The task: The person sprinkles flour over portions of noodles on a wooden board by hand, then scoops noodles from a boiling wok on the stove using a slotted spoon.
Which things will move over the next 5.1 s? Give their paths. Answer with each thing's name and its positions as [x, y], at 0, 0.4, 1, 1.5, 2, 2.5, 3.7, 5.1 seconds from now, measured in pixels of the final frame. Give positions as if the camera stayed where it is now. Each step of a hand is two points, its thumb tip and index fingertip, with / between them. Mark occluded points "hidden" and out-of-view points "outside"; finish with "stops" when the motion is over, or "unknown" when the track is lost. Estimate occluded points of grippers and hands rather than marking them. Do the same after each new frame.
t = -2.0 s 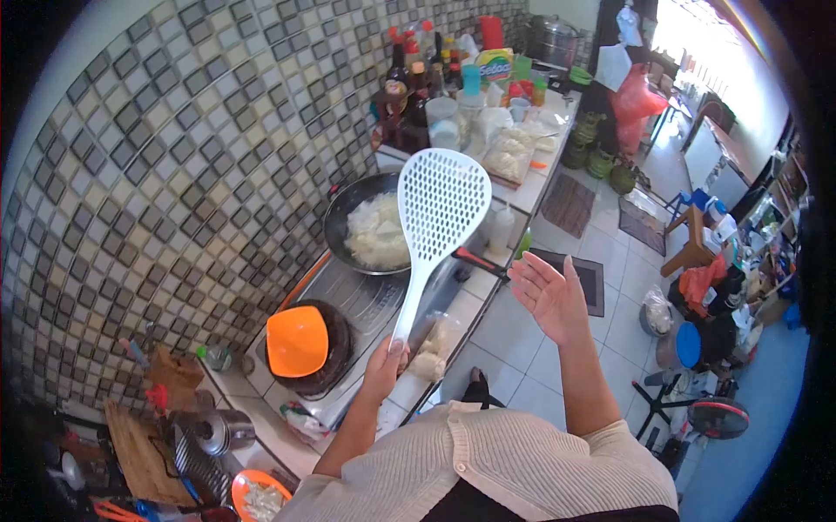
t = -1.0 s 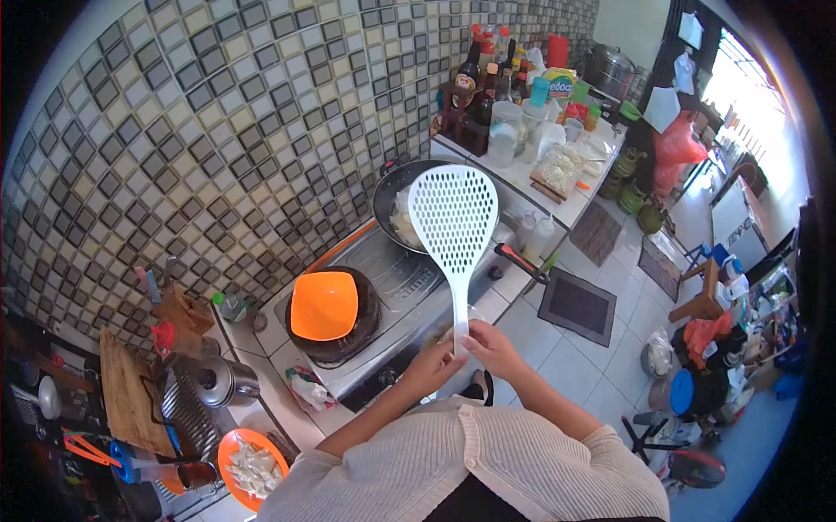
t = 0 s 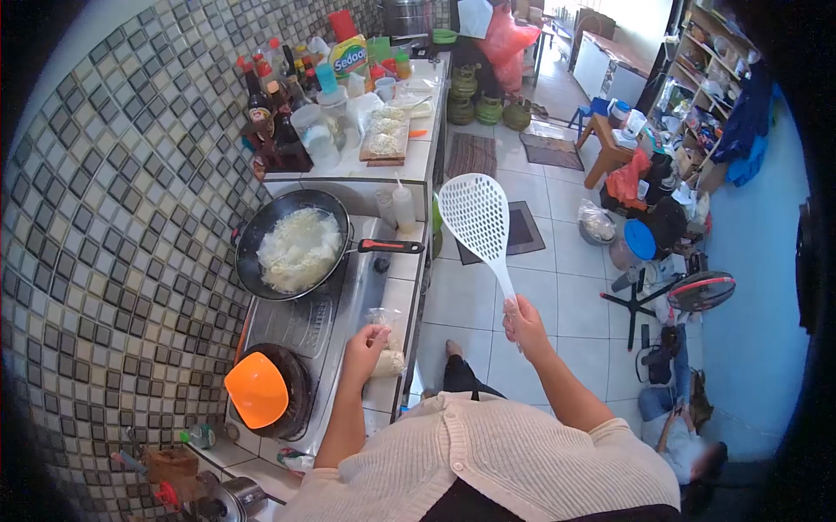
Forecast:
white plastic slotted spoon: [483, 238] [420, 232] [414, 232] [447, 232] [301, 265] [235, 310] [271, 333] [268, 390]
white tissue: hidden hidden hidden hidden hidden [289, 491] [293, 482] [288, 429]
left hand: [385, 333]/[386, 332] [348, 361]/[346, 352] [366, 375]/[359, 359] [367, 362]/[367, 353] [317, 427]/[319, 423] [323, 490]/[325, 495] [266, 479]/[259, 483] [248, 434]/[245, 426]
right hand: [508, 300]/[507, 312] [463, 291]/[459, 303] [453, 293]/[452, 300] [478, 294]/[480, 303] [354, 312]/[359, 316] [289, 340]/[294, 342] [313, 353]/[317, 349] [270, 415]/[257, 406]

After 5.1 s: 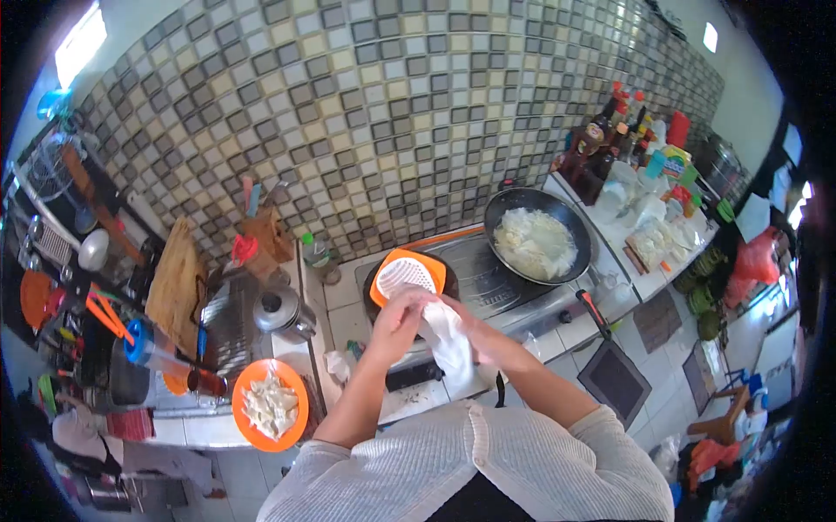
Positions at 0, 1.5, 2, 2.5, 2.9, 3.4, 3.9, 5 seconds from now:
white tissue: [448, 339] [671, 410] [667, 418] [692, 413] [700, 377] [696, 317] hidden [706, 263]
wooden board with noodle portions: [656, 243] [656, 243] [656, 243] [656, 243] [656, 243] [657, 241] [664, 249] [673, 239]
orange-handled knife: [665, 266] [665, 266] [665, 266] [665, 266] [665, 266] [665, 266] [670, 264] [702, 245]
left hand: [419, 308]/[430, 302] [669, 416]/[669, 404] [668, 419]/[660, 421] [664, 343]/[662, 338] [652, 279]/[643, 274] [663, 256]/[659, 255] [667, 269]/[664, 268] [683, 261]/[676, 255]
right hand: [457, 319]/[438, 300] [669, 408]/[676, 390] [665, 427]/[670, 408] [689, 419]/[689, 412] [698, 380]/[697, 376] [695, 322]/[694, 318] [681, 267]/[680, 256] [707, 258]/[704, 262]

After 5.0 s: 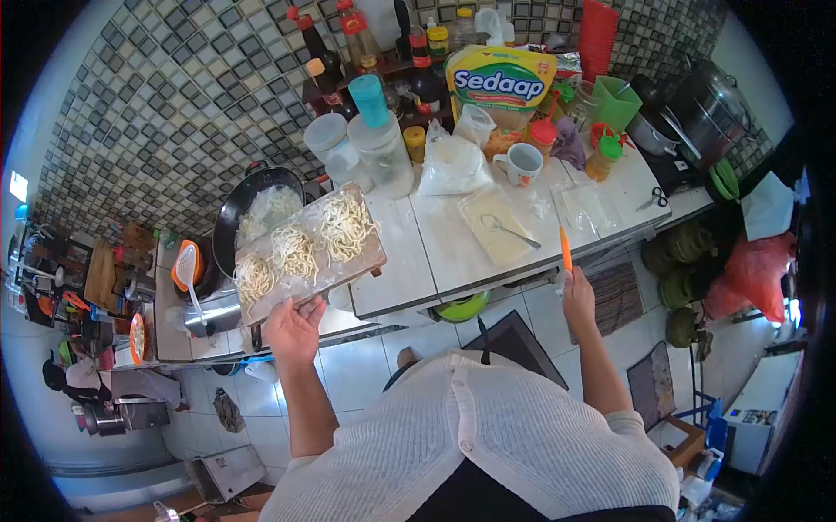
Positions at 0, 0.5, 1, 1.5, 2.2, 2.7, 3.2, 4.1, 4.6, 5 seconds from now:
white tissue: [562, 281] hidden hidden hidden hidden hidden hidden hidden [412, 239] [416, 249]
wooden board with noodle portions: [308, 253] [298, 262] [288, 274] [265, 261] [241, 245] [247, 245] [244, 248] [252, 250] stops
orange-handled knife: [564, 243] [556, 208] [544, 206] stops
left hand: [284, 301]/[294, 285] [276, 313]/[283, 296] [267, 324]/[275, 305] [243, 312]/[253, 293] [215, 285]/[230, 270] [220, 283]/[235, 270] [217, 286]/[232, 271] [225, 291]/[239, 276] unknown
right hand: [569, 272]/[569, 274] [565, 231]/[580, 237] [537, 208]/[530, 198] [428, 199]/[425, 192] [417, 199]/[414, 188] [402, 197]/[405, 189] [435, 212]/[435, 207] [451, 213]/[447, 204] [416, 237]/[412, 236] [399, 247]/[397, 242]

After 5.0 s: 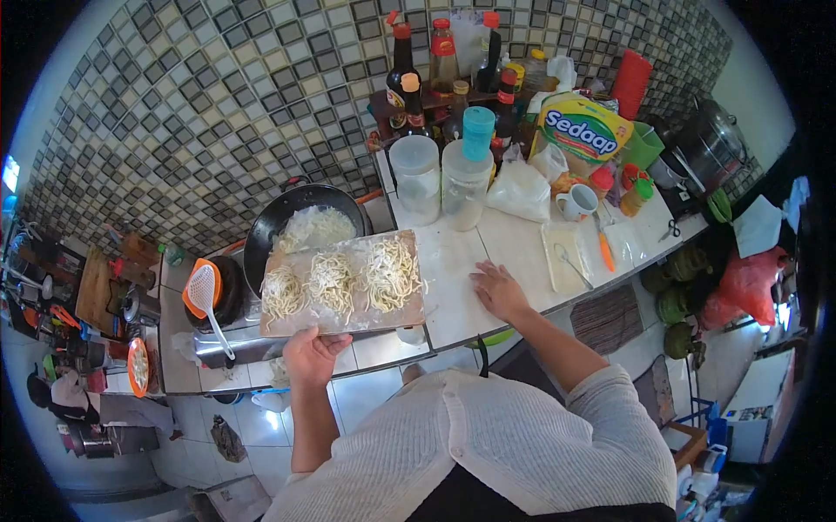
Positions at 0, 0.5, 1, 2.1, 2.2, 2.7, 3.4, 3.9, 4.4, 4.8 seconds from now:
white tissue: [499, 283] [506, 295] [499, 289] hidden hidden hidden hidden [487, 303] [485, 326] [484, 342]
wooden board with noodle portions: [342, 284] [333, 284] [337, 277] [378, 276] [397, 275] [452, 269] [472, 253] stops
left hand: [310, 329]/[324, 310] [301, 328]/[314, 311] [303, 320]/[317, 304] [351, 317]/[366, 307] [374, 314]/[388, 306] [447, 300]/[453, 296] [469, 285]/[472, 284] [498, 334]/[508, 331] [486, 337]/[494, 331] [479, 335]/[487, 331]
right hand: [484, 280]/[479, 275] [508, 300]/[495, 289] [507, 298]/[495, 287] [483, 306]/[474, 291] [489, 311]/[475, 298] [518, 300]/[512, 291] [505, 310]/[497, 296] [497, 312]/[483, 305] [499, 339]/[485, 330] [502, 353]/[485, 345]

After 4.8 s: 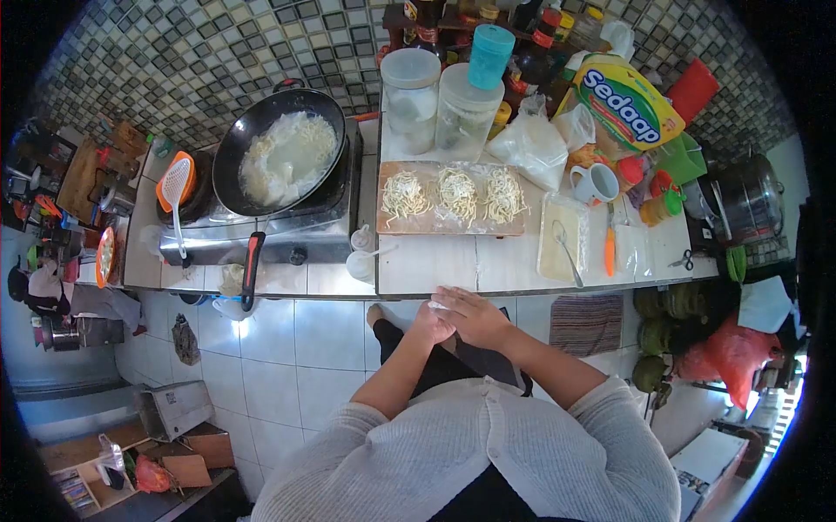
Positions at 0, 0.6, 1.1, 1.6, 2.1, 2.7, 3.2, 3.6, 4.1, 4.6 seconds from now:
white tissue: [438, 304] [477, 274] [479, 281] [454, 305] [434, 303] [452, 437] hidden hidden hidden hidden
left hand: [442, 294]/[451, 292] [443, 292]/[459, 290] [444, 298]/[452, 294] [448, 293]/[457, 290] [443, 294]/[458, 296] [438, 356]/[416, 365] outside [205, 509]/[205, 502] [134, 436]/[133, 428] [118, 410]/[117, 416]
right hand: [455, 323]/[437, 308] [488, 281]/[475, 264] [492, 286]/[480, 271] [464, 322]/[457, 304] [441, 320]/[435, 305] [461, 449]/[473, 431] [332, 493]/[334, 486] [222, 504]/[214, 501] [154, 427]/[146, 421] [132, 406]/[127, 399]

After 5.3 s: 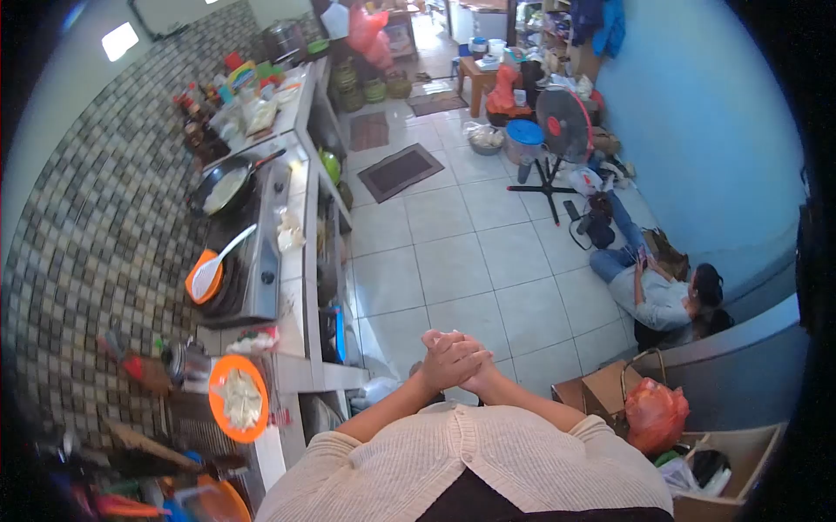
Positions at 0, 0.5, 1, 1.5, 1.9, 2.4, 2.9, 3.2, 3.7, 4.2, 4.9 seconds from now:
white plastic slotted spoon: [213, 268] [213, 268] [213, 268] [213, 268] [213, 268] [213, 268] [213, 268] [213, 268] [213, 268] [212, 267] [196, 220]
white tissue: hidden hidden [361, 498] [509, 493] [562, 512] hidden hidden hidden hidden hidden hidden
left hand: [477, 362]/[487, 354] [429, 451]/[434, 449] outside outside outside/[341, 520] [331, 476]/[336, 469] [301, 330]/[305, 324] [280, 281]/[284, 278] [249, 174]/[254, 174] [238, 215]/[231, 225] [247, 170]/[249, 170]
right hand: [454, 334]/[445, 342] [390, 438]/[385, 448] [350, 485]/[344, 493] [510, 483]/[503, 484] [573, 505]/[564, 501] [568, 482]/[568, 486] [510, 309]/[514, 297] [425, 257]/[429, 258] [395, 196]/[401, 200] [373, 153]/[378, 156] [275, 124]/[272, 128]

